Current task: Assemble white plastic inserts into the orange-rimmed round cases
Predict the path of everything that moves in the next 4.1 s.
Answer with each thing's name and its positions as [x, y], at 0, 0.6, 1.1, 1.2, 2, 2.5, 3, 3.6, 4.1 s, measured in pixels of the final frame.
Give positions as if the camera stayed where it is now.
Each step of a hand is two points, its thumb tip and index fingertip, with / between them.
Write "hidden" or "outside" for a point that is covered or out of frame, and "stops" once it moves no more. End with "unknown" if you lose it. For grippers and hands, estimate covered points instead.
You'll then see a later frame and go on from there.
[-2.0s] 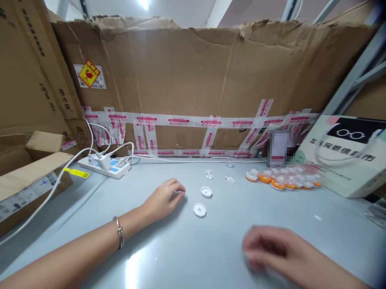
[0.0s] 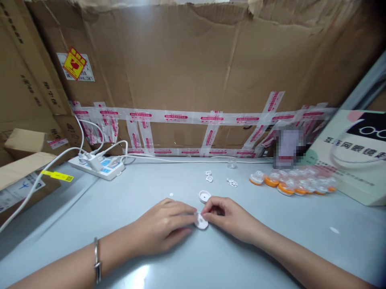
white round cap: [204, 196] [204, 196] [204, 196] [204, 196] [204, 196] [205, 195] [210, 190] [205, 198] [201, 214]
left hand: [186, 225]/[200, 219] [172, 192]/[173, 196] [196, 221]/[199, 226] [197, 222]/[199, 227] [198, 227]/[201, 229] [191, 215]/[196, 215] [189, 215]/[196, 215] [188, 211]/[196, 206] [196, 223]/[203, 221]
right hand: [202, 215]/[203, 218] [203, 231]/[196, 221] [201, 230]/[196, 219] [201, 230]/[196, 219] [200, 233]/[198, 219] [210, 202]/[204, 191] [214, 186]/[209, 192] [210, 201]/[213, 203] [202, 226]/[202, 210]

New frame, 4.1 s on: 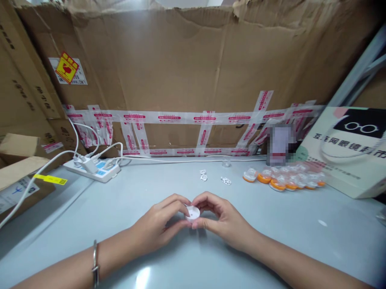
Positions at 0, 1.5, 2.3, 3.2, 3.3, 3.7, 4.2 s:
white round scalloped base: [193, 218] [196, 207] [194, 205] [194, 214] [193, 216] [188, 227] [189, 226]
white round cap: [192, 212] [180, 197] [180, 196] [170, 198] stops
left hand: [186, 221]/[192, 218] [178, 205]/[177, 207] [177, 204]/[176, 206] [185, 222]/[195, 223] [187, 221]/[194, 223] [189, 230]/[189, 227] [185, 231]/[186, 228]
right hand: [191, 223]/[192, 208] [197, 217]/[194, 203] [194, 214]/[190, 204] [191, 223]/[190, 213] [191, 224]/[189, 215] [185, 238]/[184, 228] [184, 241]/[188, 228]

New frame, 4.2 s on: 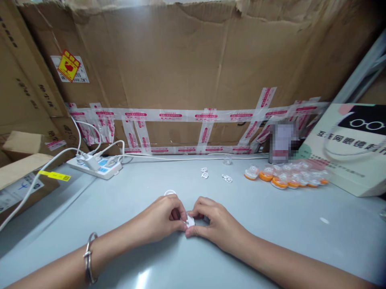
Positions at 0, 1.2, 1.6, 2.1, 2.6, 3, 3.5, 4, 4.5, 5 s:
white round scalloped base: [189, 222] [190, 219] [189, 218] [188, 221] [192, 223] [190, 222] [191, 222] [190, 221] [191, 221] [191, 207]
left hand: [186, 227]/[186, 224] [184, 222]/[189, 223] [188, 224]/[190, 217] [190, 227]/[193, 219] [193, 230]/[195, 223] [191, 228]/[193, 221] [191, 229]/[193, 221] [193, 230]/[193, 219] [191, 217]/[193, 221] [188, 205]/[192, 208]
right hand: [185, 237]/[189, 224] [190, 229]/[185, 219] [193, 225]/[187, 210] [192, 222]/[191, 221] [198, 225]/[194, 224] [197, 219]/[193, 223] [191, 213]/[192, 219] [196, 220]/[194, 214] [194, 216]/[193, 212] [193, 207]/[193, 197]

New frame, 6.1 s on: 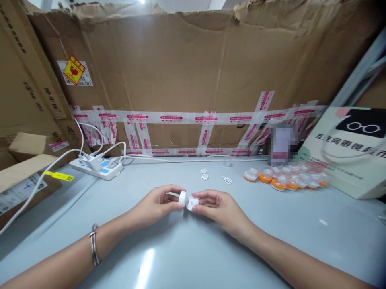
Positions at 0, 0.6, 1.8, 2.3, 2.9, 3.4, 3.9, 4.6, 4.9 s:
white round scalloped base: [192, 203] [190, 206] [189, 210] [186, 209] stops
white round cap: [182, 198] [185, 204] [188, 208] stops
white perforated plastic insert: [204, 177] [204, 177] [204, 177] [204, 177] [204, 177] [207, 183] [190, 201] [177, 198] [180, 198]
white perforated insert with tab: [227, 180] [227, 180] [227, 180] [227, 180] [227, 180] [227, 180] [227, 180] [222, 177] [217, 178]
left hand: [185, 207]/[188, 196] [185, 211]/[196, 198] [190, 218]/[189, 208] [189, 216]/[191, 208] [186, 215]/[187, 203] [186, 217]/[189, 202] [190, 210]/[192, 198] [179, 201]/[188, 195] [183, 203]/[185, 194]
right hand: [191, 208]/[190, 198] [190, 210]/[185, 201] [189, 216]/[189, 206] [189, 212]/[190, 204] [217, 177]/[213, 173] [209, 185]/[205, 186] [193, 196]/[196, 198] [224, 179]/[219, 178] [214, 179]/[213, 178]

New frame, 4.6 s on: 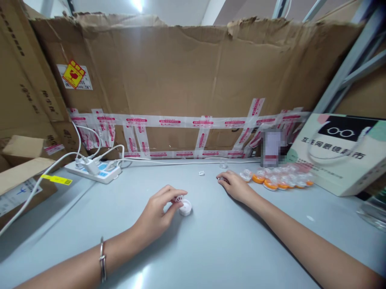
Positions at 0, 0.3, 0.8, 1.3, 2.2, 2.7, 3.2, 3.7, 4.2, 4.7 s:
white perforated plastic insert: [179, 198] [183, 198] [186, 195] [189, 199] [191, 201] [192, 204] [196, 204] [202, 203] [200, 202] [198, 200]
white perforated insert with tab: [220, 178] [215, 179] [196, 194] [195, 202] [197, 199] [197, 201] [203, 202] [209, 199] [207, 199] [203, 199]
left hand: [180, 202]/[189, 195] [184, 203]/[186, 195] [184, 201]/[188, 192] [190, 207]/[190, 196] [185, 205]/[194, 194] [190, 211]/[200, 200] [192, 208]/[196, 207] [193, 206]/[199, 203] [194, 207]/[197, 204] [192, 204]/[194, 201]
right hand: [221, 180]/[217, 179] [212, 180]/[211, 179] [196, 194]/[200, 193] [193, 203]/[196, 200] [195, 201]/[197, 199] [194, 205]/[203, 196] [195, 206]/[207, 198] [196, 206]/[190, 208] [195, 207]/[188, 207] [195, 209]/[190, 203]

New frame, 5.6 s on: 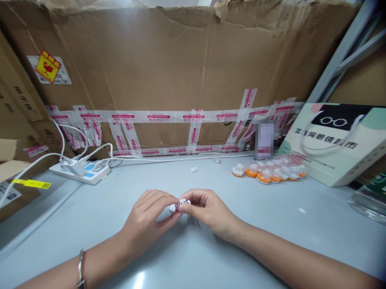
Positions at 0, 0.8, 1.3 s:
white perforated plastic insert: [174, 207] [175, 203] [163, 194]
white perforated insert with tab: [184, 202] [178, 202] [168, 194]
left hand: [178, 208]/[181, 206] [175, 206]/[179, 201] [164, 199]/[166, 193]
right hand: [176, 209]/[178, 207] [180, 199]/[183, 206] [201, 170]/[200, 171]

